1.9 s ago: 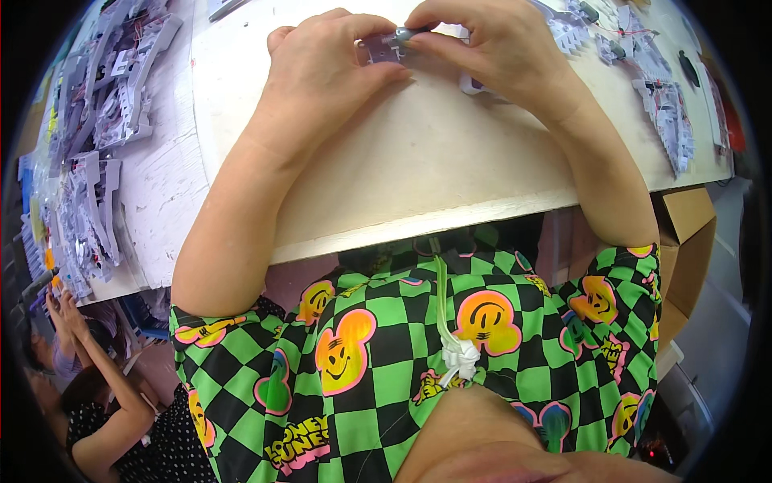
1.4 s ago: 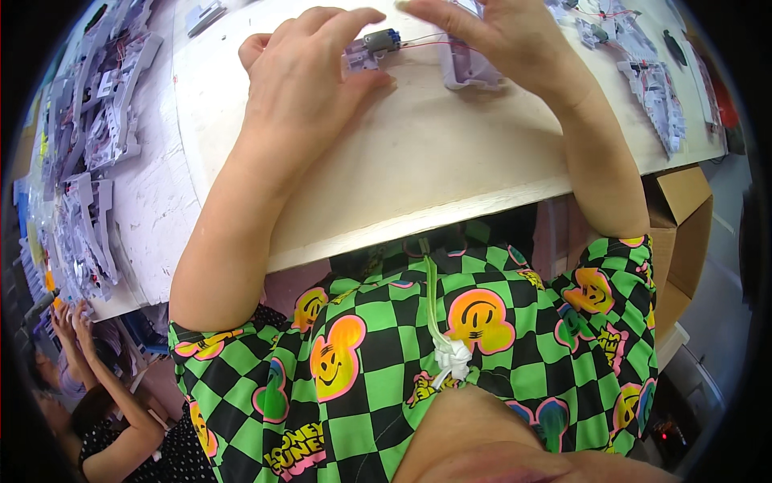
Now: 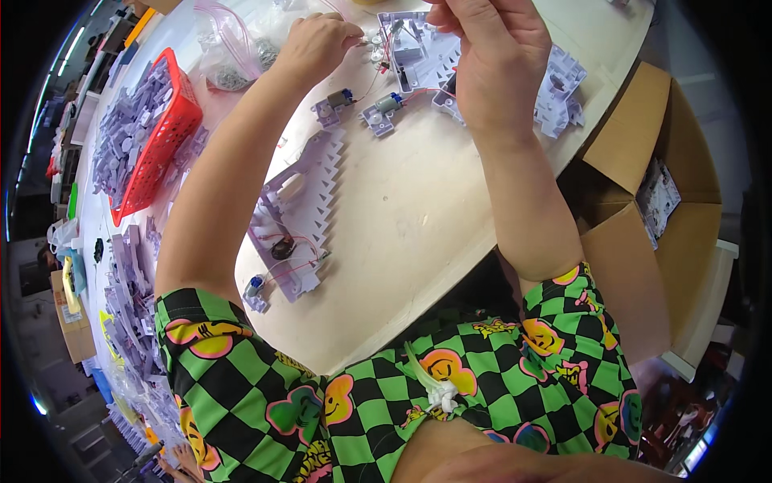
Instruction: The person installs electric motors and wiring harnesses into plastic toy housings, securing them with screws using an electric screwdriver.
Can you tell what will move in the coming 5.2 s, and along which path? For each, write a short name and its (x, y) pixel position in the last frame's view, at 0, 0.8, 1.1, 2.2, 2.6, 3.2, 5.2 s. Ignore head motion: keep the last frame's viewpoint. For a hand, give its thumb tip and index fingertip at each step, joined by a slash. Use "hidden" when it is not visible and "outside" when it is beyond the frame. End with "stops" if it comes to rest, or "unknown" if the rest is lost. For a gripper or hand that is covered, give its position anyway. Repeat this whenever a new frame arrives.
toothed lavender toy housing with wiring: (296, 217) (296, 217) (296, 217) (288, 272) (303, 224) stops
small motor with blue cap: (255, 287) (255, 287) (255, 287) (255, 287) (271, 286) hidden (276, 275)
small lavender motor bracket: (256, 302) (256, 302) (256, 302) (256, 302) (273, 298) (285, 279) (278, 287)
small white gear: hidden (353, 31) hidden hidden hidden (243, 337) (244, 346)
left hand: (354, 40)/(355, 38) (353, 41)/(360, 35) (354, 32)/(361, 36) (190, 290)/(190, 277) (228, 334)/(226, 321) (238, 338)/(237, 329) (248, 348)/(231, 334)
right hand: outside (366, 31)/(363, 22) (368, 23)/(376, 21) (259, 265)/(261, 260) (243, 350)/(239, 347) (247, 340)/(242, 334) (252, 343)/(243, 343)

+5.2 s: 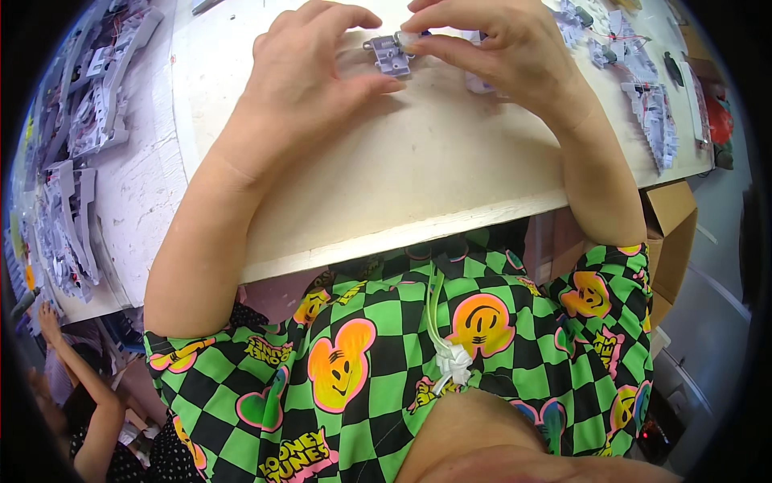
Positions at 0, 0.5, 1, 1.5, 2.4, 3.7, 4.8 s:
toothed lavender toy housing with wiring: (480, 75) (480, 75) (480, 75) (480, 75) (516, 19) outside outside
small motor with blue cap: (410, 40) (410, 38) (410, 37) (410, 36) (397, 12) outside outside
small lavender motor bracket: (390, 57) (389, 59) (388, 54) (389, 51) (376, 28) outside outside
small white gear: (405, 39) (389, 54) hidden hidden hidden hidden hidden
left hand: (382, 55)/(375, 16) (394, 79)/(371, 47) (384, 75)/(374, 37) (403, 65)/(403, 27) (400, 43)/(392, 5) outside (657, 175)/(652, 154)
right hand: (430, 46)/(421, 31) (406, 61)/(400, 47) (431, 65)/(419, 57) (523, 47)/(512, 38) (563, 44)/outside (722, 157)/(723, 147) (671, 245)/(673, 240)

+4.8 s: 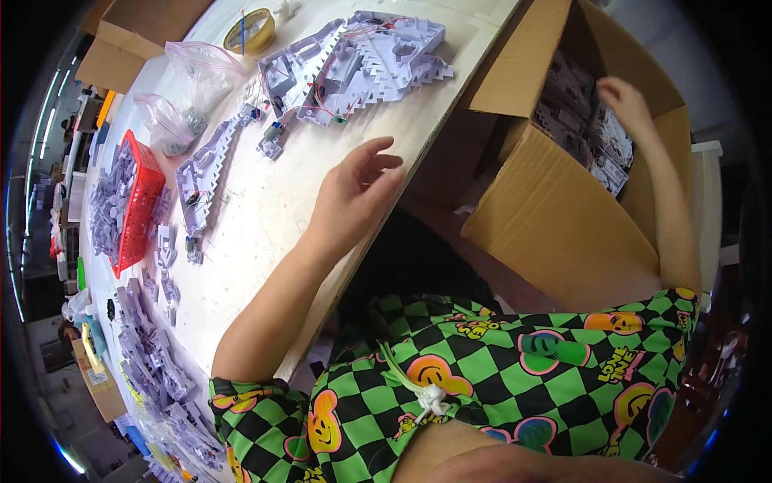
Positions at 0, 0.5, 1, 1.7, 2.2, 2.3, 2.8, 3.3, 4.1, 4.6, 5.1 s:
toothed lavender toy housing with wiring: (404, 51) (401, 54) (382, 53) (272, 291) (247, 308) (247, 312) (244, 325) (245, 322) (226, 350) stops
small motor with blue cap: hidden hidden hidden (240, 299) (229, 312) (229, 312) (228, 320) (217, 324) (205, 338) (199, 341) (205, 337)
left hand: (397, 172)/(390, 143) (379, 94)/(395, 107) (378, 104)/(396, 114) (219, 322)/(219, 305) (230, 329)/(230, 316) (229, 329)/(229, 317) (234, 338)/(230, 324) (237, 340)/(228, 324) (212, 345)/(199, 325) (206, 347)/(194, 333) (205, 344)/(203, 328)
right hand: (598, 94)/(596, 86) (419, 38)/(435, 37) (418, 12)/(423, 15) (249, 259)/(239, 250) (211, 295)/(206, 294) (217, 301)/(216, 296) (220, 311)/(219, 307) (209, 315)/(207, 311) (213, 331)/(203, 321) stops

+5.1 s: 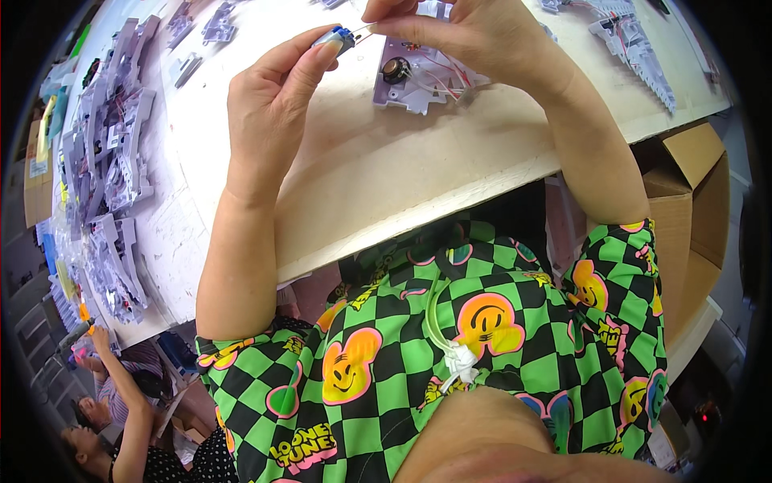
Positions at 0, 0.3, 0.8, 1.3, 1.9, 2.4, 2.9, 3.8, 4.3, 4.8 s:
small motor with blue cap: (334, 42) (328, 42) (316, 37) (310, 57) (329, 51) (336, 60) (321, 62) (315, 76) (318, 46) (321, 44)
small lavender motor bracket: hidden hidden hidden (150, 28) (233, 72) (279, 119) (232, 123) hidden hidden hidden
left hand: (332, 48)/(336, 31) (321, 41)/(328, 30) (307, 40)/(280, 3) (171, 50)/(158, 34) (229, 81)/(220, 59) (285, 137)/(270, 104) (244, 149)/(217, 107) (59, 297)/(59, 308) (141, 67)/(122, 48) (208, 46)/(191, 18)
right hand: (386, 30)/(376, 18) (389, 3)/outside (318, 47)/(317, 26) (325, 55)/(318, 36) (344, 48)/(340, 28) (354, 60)/(355, 40) (341, 61)/(336, 40) (333, 73)/(322, 53) (333, 43)/(331, 29) (341, 41)/(336, 27)

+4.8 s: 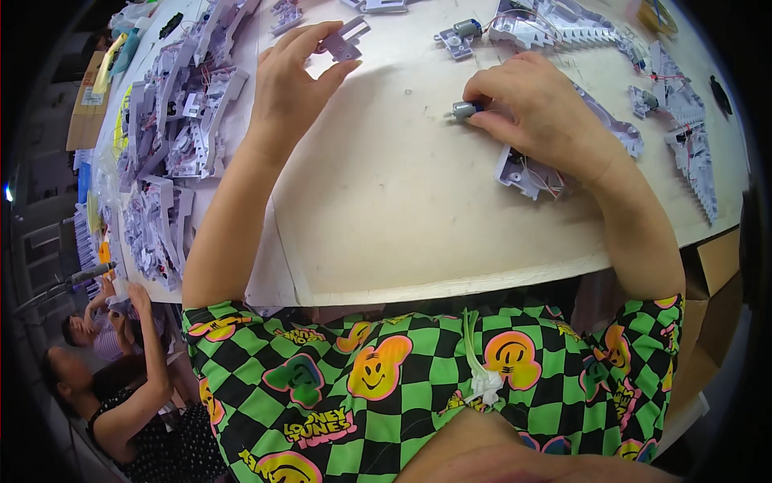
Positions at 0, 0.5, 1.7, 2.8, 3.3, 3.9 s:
small motor with blue cap: (464, 110) (459, 118) (430, 124) (442, 116) (445, 121) (444, 123)
small lavender motor bracket: (344, 41) (326, 86) hidden hidden hidden hidden
small lavender motor bracket: (293, 66) (293, 66) (293, 66) (340, 117) (359, 138) (386, 166)
left hand: (351, 62)/(342, 27) (329, 118)/(311, 69) (80, 211)/(70, 204) (298, 124)/(330, 103) (319, 150)/(337, 130) (345, 175)/(360, 158)
right hand: (481, 115)/(480, 101) (471, 124)/(473, 107) (449, 130)/(450, 111) (460, 121)/(456, 102) (458, 125)/(455, 106) (458, 130)/(461, 115)

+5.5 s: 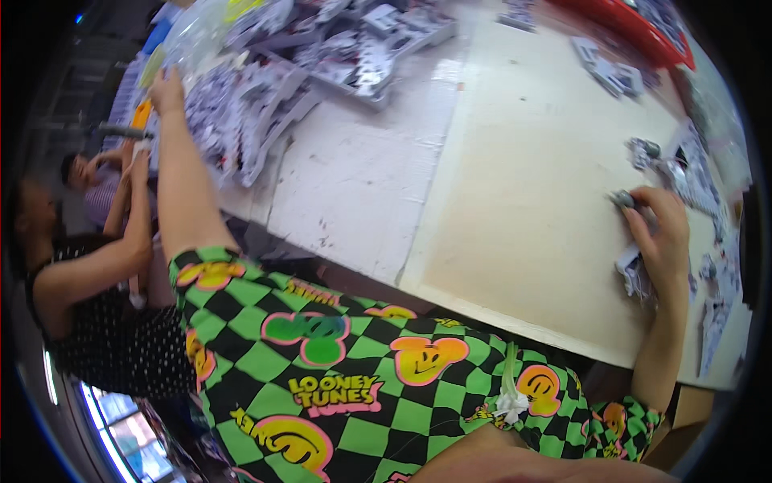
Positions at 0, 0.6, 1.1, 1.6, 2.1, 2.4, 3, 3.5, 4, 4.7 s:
small motor with blue cap: (624, 199) (630, 175) (637, 190) (626, 191) (622, 187) (619, 216) (614, 202) (618, 182) (635, 192) (621, 191)
small lavender motor bracket: (586, 51) (586, 51) (584, 63) (592, 163) (591, 182) hidden hidden hidden hidden hidden
small lavender motor bracket: (516, 17) (516, 17) (516, 17) (516, 17) (516, 17) (516, 17) (516, 17) (516, 17) (517, 15) (558, 132)
left hand: (177, 64)/(165, 67) (573, 50)/(596, 31) (583, 48)/(581, 58) (592, 166)/(592, 156) (594, 183)/(593, 167) (404, 30)/(410, 7) (197, 81)/(196, 84) outside (517, 26)/(511, 9) (554, 133)/(562, 114)
right hand: (634, 213)/(640, 197) (636, 187)/(642, 178) (641, 202)/(646, 194) (631, 204)/(636, 192) (629, 203)/(635, 191) (632, 228)/(636, 213) (625, 214)/(629, 198) (631, 195)/(635, 185) (641, 204)/(647, 196) (628, 202)/(632, 188)

